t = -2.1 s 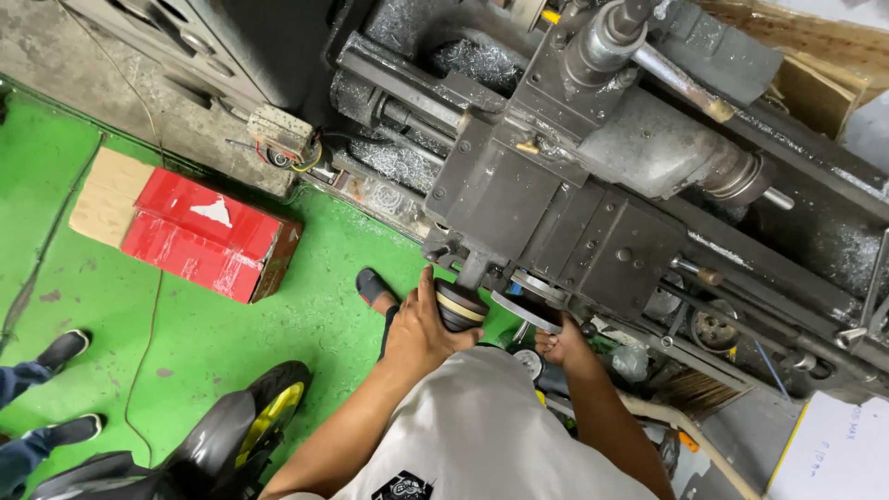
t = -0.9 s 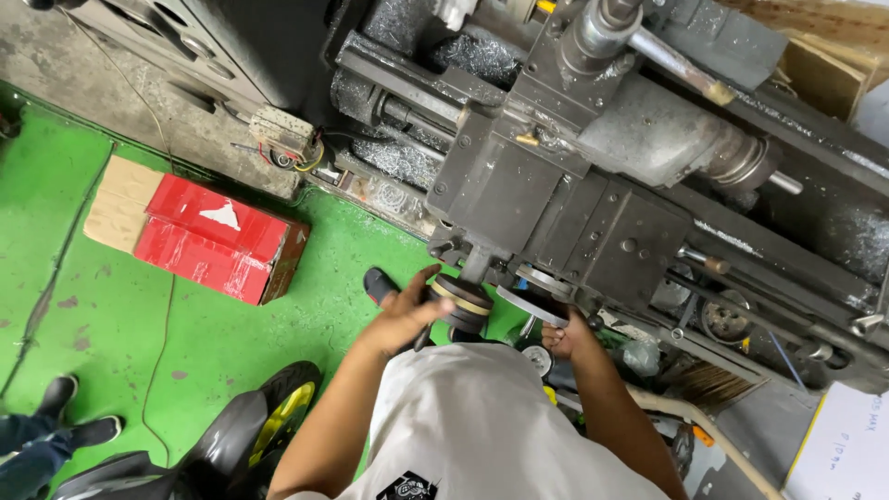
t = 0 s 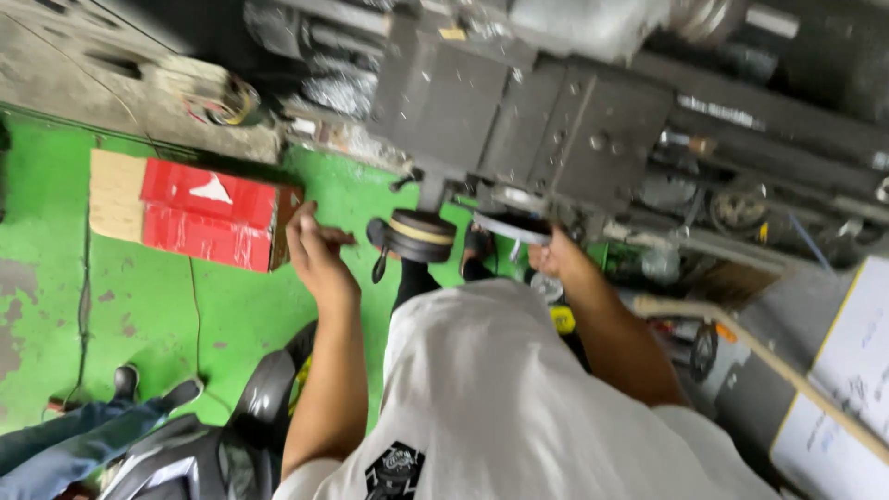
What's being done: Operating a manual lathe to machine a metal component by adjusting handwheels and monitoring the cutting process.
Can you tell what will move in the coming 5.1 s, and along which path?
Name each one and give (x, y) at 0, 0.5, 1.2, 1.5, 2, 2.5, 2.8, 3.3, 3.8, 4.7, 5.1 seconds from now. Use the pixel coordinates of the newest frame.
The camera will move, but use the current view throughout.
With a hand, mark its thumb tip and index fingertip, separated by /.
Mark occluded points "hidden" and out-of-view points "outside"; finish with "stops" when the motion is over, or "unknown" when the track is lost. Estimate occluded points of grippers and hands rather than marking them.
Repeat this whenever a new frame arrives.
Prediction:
left hand: (311, 220)/(315, 205) (511, 231)/(484, 194) (532, 237)/(483, 201) (533, 237)/(484, 202) (520, 239)/(466, 195) (402, 246)/(348, 210) (421, 248)/(389, 206) (428, 242)/(373, 200) (435, 256)/(378, 202) (434, 255)/(373, 195) (431, 252)/(377, 194)
right hand: (541, 212)/(535, 238) (536, 224)/(536, 234) (524, 226)/(523, 231) (527, 224)/(525, 231) (540, 225)/(534, 236) stops

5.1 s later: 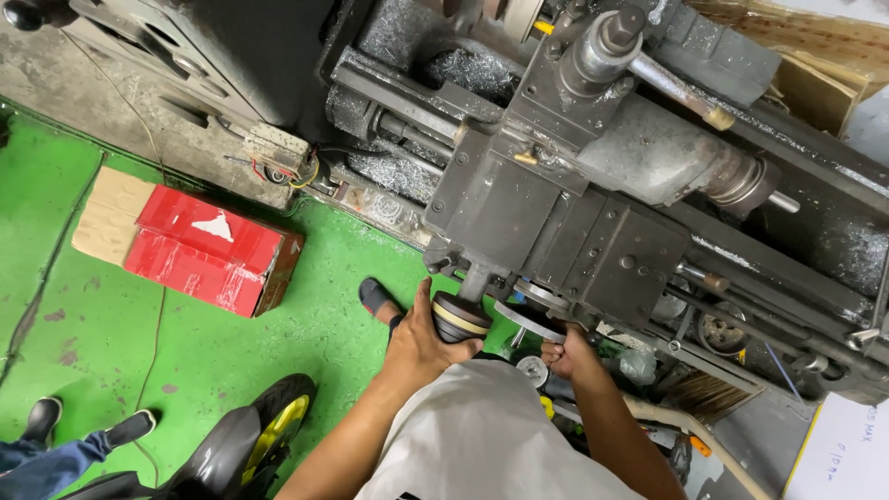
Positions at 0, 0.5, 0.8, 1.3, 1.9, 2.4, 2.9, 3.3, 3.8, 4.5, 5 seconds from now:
left hand: (483, 347)/(431, 281) (484, 347)/(432, 280) (478, 343)/(437, 280) (450, 326)/(459, 301) (413, 322)/(405, 300) (541, 331)/(505, 300) (551, 337)/(509, 305) (551, 337)/(508, 305) (553, 336)/(508, 305) (458, 342)/(411, 302) (414, 303)/(403, 293)

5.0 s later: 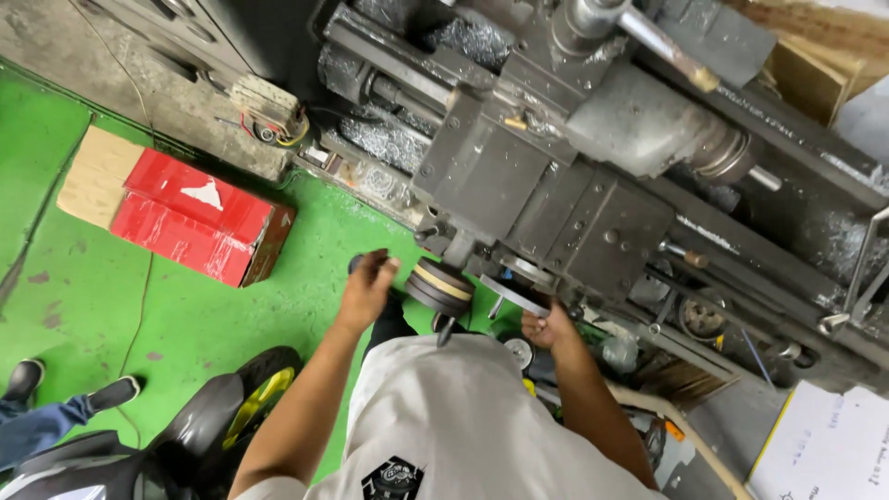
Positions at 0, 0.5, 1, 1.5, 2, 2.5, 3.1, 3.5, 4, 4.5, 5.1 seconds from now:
left hand: (402, 259)/(393, 251) (465, 313)/(420, 254) (464, 316)/(415, 252) (462, 312)/(414, 248) (463, 310)/(414, 245) (461, 306)/(414, 242) (411, 264)/(435, 258) (446, 292)/(418, 251) (430, 279)/(423, 267) (538, 313)/(500, 275) (547, 312)/(503, 275)

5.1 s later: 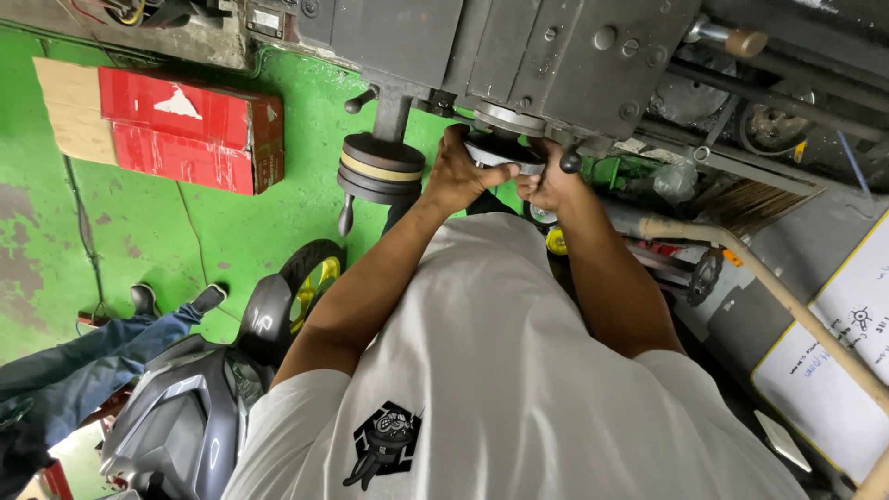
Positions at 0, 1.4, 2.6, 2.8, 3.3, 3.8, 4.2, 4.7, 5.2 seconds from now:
left hand: (519, 172)/(467, 133) (508, 165)/(459, 124) (507, 169)/(457, 126) (498, 209)/(460, 152) (405, 202)/(328, 128) (352, 175)/(302, 129) (383, 197)/(329, 123) (389, 200)/(324, 123) (393, 199)/(325, 128)
right hand: (528, 144)/(520, 156) (529, 173)/(523, 179) (530, 145)/(516, 159) (533, 145)/(520, 160) (532, 142)/(525, 157) stops

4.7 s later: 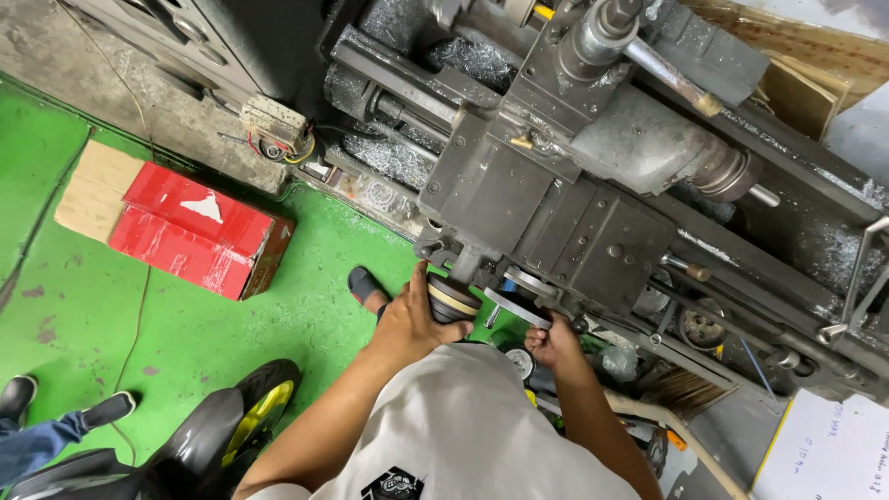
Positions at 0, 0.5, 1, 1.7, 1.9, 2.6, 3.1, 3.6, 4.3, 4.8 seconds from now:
left hand: (471, 332)/(423, 264) (469, 332)/(420, 267) (470, 330)/(420, 264) (469, 329)/(423, 263) (441, 299)/(433, 267) (367, 264)/(360, 248) (522, 319)/(491, 280) (539, 327)/(497, 291) (463, 309)/(429, 280) (482, 341)/(426, 268)

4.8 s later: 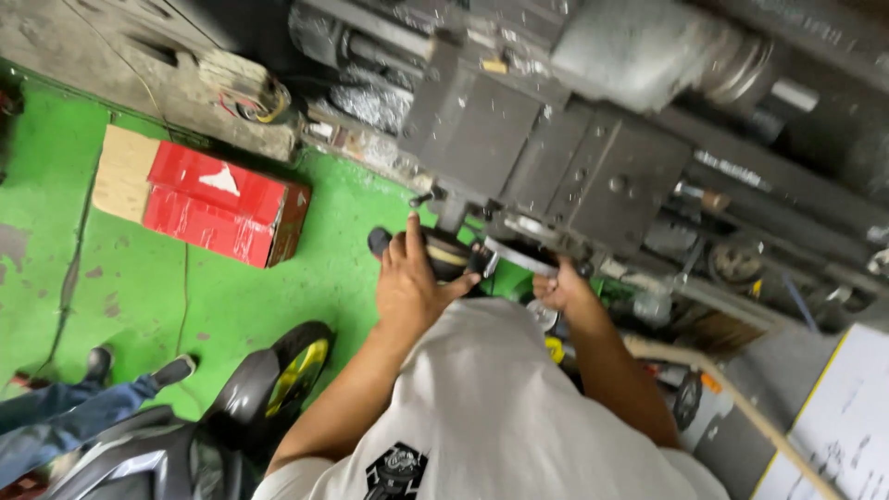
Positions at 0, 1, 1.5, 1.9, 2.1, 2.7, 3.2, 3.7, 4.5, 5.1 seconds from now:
left hand: (476, 286)/(412, 216) (453, 273)/(410, 218) (457, 278)/(402, 213) (454, 273)/(399, 210) (454, 269)/(404, 208) (397, 230)/(451, 233) (353, 215)/(350, 199) (525, 273)/(494, 232) (545, 269)/(498, 237) (523, 257)/(483, 232)

